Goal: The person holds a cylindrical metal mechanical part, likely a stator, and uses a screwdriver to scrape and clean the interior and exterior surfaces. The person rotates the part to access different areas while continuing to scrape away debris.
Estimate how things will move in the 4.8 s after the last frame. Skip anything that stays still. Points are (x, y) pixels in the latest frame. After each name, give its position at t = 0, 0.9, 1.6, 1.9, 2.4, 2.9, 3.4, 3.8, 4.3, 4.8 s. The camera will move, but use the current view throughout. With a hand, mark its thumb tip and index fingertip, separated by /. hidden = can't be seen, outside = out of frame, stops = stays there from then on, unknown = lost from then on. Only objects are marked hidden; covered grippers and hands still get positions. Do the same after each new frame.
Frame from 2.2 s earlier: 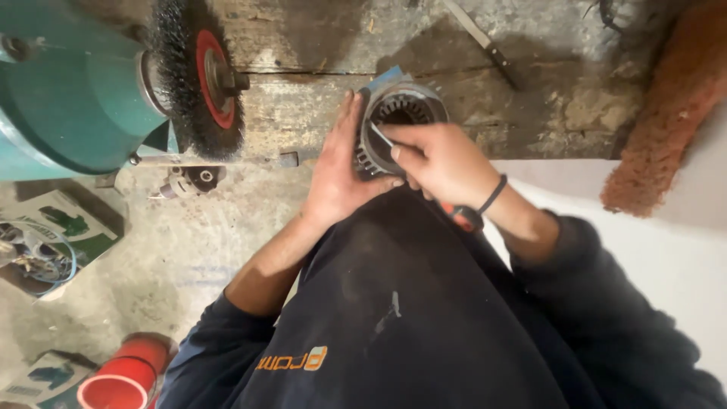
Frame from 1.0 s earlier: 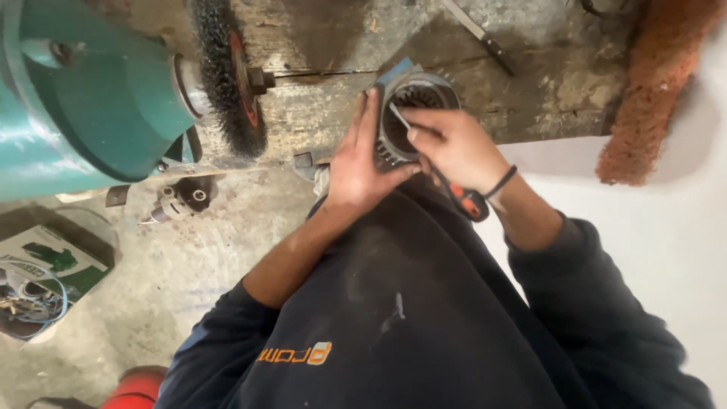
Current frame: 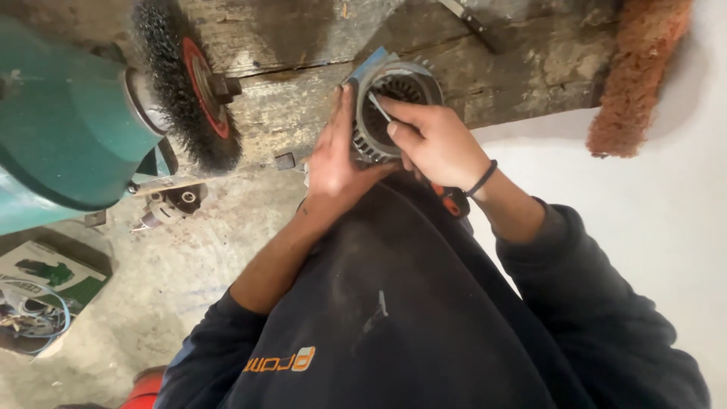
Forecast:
finned cylindrical metal stator: (396, 107) (395, 107) (395, 108) (395, 109) (393, 112) (417, 118) (417, 118) (396, 96) stops
screwdriver with black and orange handle: (425, 166) (372, 106) (406, 134) (421, 146) (445, 166) (455, 183) (471, 116) (492, 49) (476, 42) (475, 31)
left hand: (397, 167)/(342, 91) (395, 163)/(341, 92) (393, 167)/(342, 90) (392, 168)/(342, 92) (389, 169)/(339, 98) (423, 195)/(412, 184) (415, 169)/(384, 165) (460, 90)/(426, 56) (473, 91)/(444, 41) (462, 86)/(436, 38)
right hand: (392, 134)/(373, 106) (392, 136)/(374, 112) (394, 144)/(374, 113) (395, 138)/(375, 109) (414, 139)/(399, 112) (455, 185)/(439, 186) (493, 105)/(470, 86) (518, 59)/(508, 32) (505, 50)/(491, 39) (502, 38)/(486, 32)

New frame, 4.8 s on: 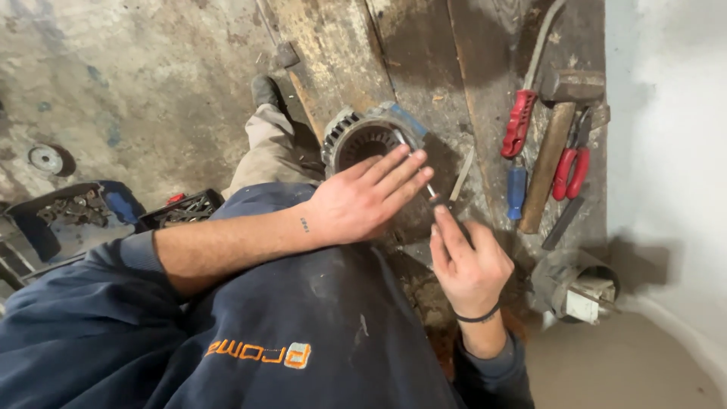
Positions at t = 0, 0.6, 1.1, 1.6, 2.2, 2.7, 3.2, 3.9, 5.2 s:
screwdriver with black and orange handle: (437, 200) (432, 193) (441, 191) (448, 191) (441, 183) (446, 174) (447, 170) (456, 155) (447, 175)
left hand: (390, 208)/(425, 168) (388, 210)/(424, 166) (386, 207)/(426, 163) (385, 202)/(430, 162) (381, 212)/(427, 163) (389, 201)/(429, 157) (393, 197)/(432, 155) (394, 191)/(432, 144) (402, 196)/(441, 157)
right hand: (436, 226)/(440, 208) (436, 218)/(439, 202) (446, 215)/(454, 194) (457, 214)/(472, 190) (454, 202)/(460, 183) (459, 191)/(468, 170) (461, 190)/(470, 167) (473, 175)/(478, 149) (457, 203)/(467, 173)

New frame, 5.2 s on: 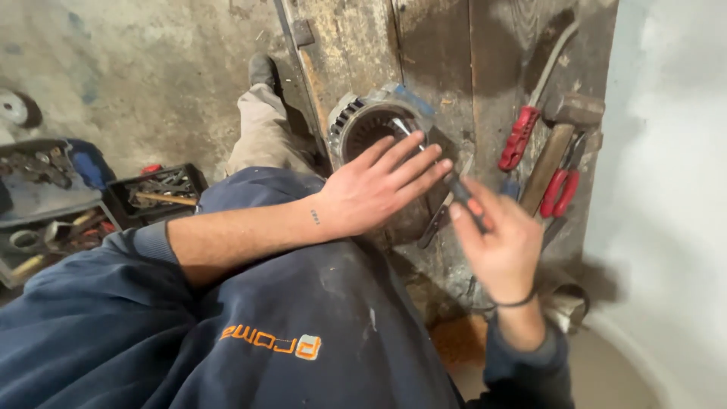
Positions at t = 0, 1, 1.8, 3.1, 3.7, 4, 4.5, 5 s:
screwdriver with black and orange handle: (448, 177) (411, 214) (407, 204) (405, 192) (417, 180) (414, 185) (417, 207) (432, 185)
left hand: (400, 193)/(445, 159) (366, 203)/(430, 190) (367, 201)/(424, 183) (367, 198)/(421, 167) (370, 199)/(429, 161) (373, 195)/(428, 163) (381, 197)/(437, 182) (378, 193)/(441, 161)
right hand: (454, 206)/(468, 177) (401, 239)/(423, 219) (397, 229)/(418, 209) (401, 216)/(417, 195) (415, 209)/(435, 182) (412, 213)/(434, 190) (415, 229)/(434, 216) (430, 203)/(448, 186)

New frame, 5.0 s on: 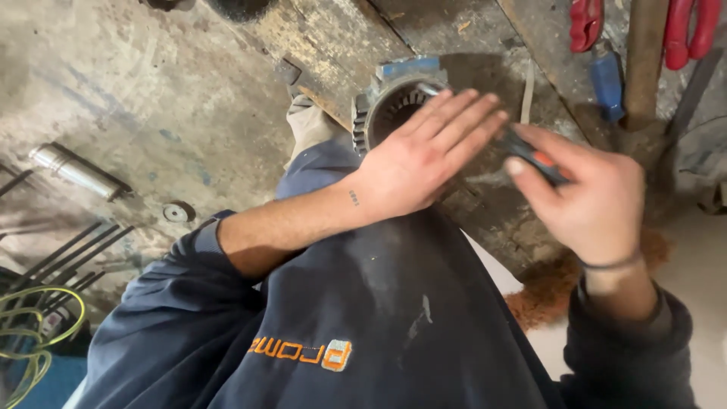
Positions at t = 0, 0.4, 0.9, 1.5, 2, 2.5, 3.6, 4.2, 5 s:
finned cylindrical metal stator: (406, 115) (411, 113) (410, 120) (422, 117) (412, 106) (412, 102) (413, 119) (406, 107) (403, 107)
screwdriver with black and orange handle: (503, 137) (481, 143) (421, 223) (420, 218) (418, 209) (421, 204) (440, 200) (420, 200) (444, 172)
left hand: (449, 174)/(500, 112) (449, 177)/(485, 121) (441, 210)/(459, 197) (432, 206)/(449, 198) (428, 192)/(445, 184) (431, 191)/(449, 183) (384, 190)/(432, 128) (388, 164)/(439, 153) (370, 161)/(421, 159)
right hand: (510, 159)/(522, 129) (489, 163)/(496, 129) (443, 252)/(439, 235) (418, 153)/(414, 150) (400, 151)/(402, 142) (416, 198)/(425, 183) (425, 242)/(448, 200) (403, 230)/(436, 197) (435, 202)/(447, 165)

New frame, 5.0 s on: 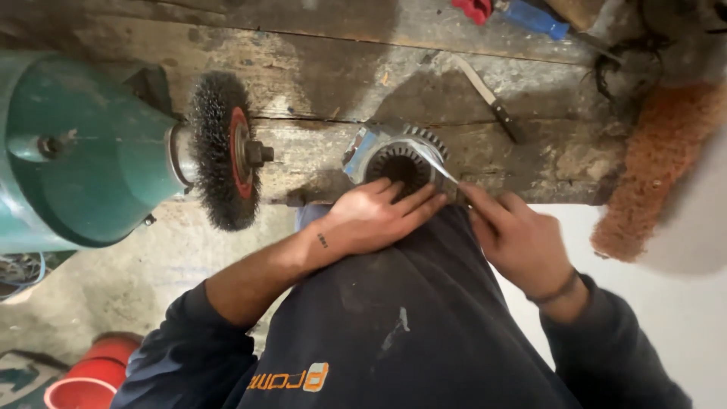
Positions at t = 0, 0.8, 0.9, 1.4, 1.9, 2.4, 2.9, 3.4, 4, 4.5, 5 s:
screwdriver with black and orange handle: (462, 186) (476, 186) (468, 189) (464, 179) (468, 174) (482, 194) (473, 166) (468, 177) (484, 169) (479, 164) (460, 140)
left hand: (405, 216)/(438, 191) (416, 222)/(446, 193) (420, 220)/(444, 188) (410, 211)/(429, 186) (417, 212)/(435, 188) (413, 212)/(433, 187) (415, 211)/(436, 188) (413, 211)/(435, 186) (414, 212)/(435, 186) (408, 212)/(428, 189) (412, 217)/(427, 190)
right hand: (472, 212)/(461, 181) (488, 211)/(472, 182) (482, 217)/(471, 187) (483, 196)/(467, 169) (483, 200)/(466, 172) (488, 206)/(481, 179) (484, 186)/(467, 156) (483, 198)/(469, 168) (495, 189)/(477, 160) (499, 182)/(476, 157) (485, 152)/(454, 131)

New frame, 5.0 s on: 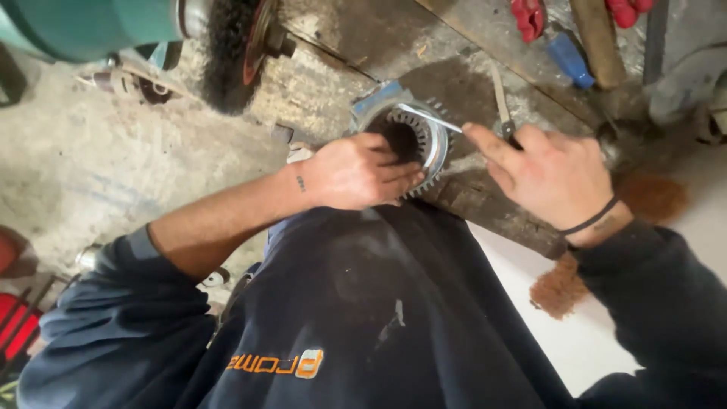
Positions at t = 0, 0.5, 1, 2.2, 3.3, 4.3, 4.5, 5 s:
finned cylindrical metal stator: (401, 140) (400, 143) (409, 150) (403, 159) stops
screwdriver with black and orange handle: (467, 133) (450, 138) (467, 230) (433, 221) (433, 202) (451, 218) (445, 205) (441, 183)
left hand: (391, 192)/(416, 171) (396, 201)/(422, 176) (423, 224)/(429, 183) (386, 133)/(414, 96) (377, 135)/(405, 99) (380, 135)/(410, 95) (381, 137)/(412, 98) (378, 137)/(413, 100)
right hand: (484, 155)/(465, 121) (472, 156)/(444, 129) (468, 258)/(485, 229) (425, 248)/(438, 218) (428, 231)/(442, 199) (450, 233)/(455, 204) (440, 236)/(452, 205) (443, 226)/(451, 194)

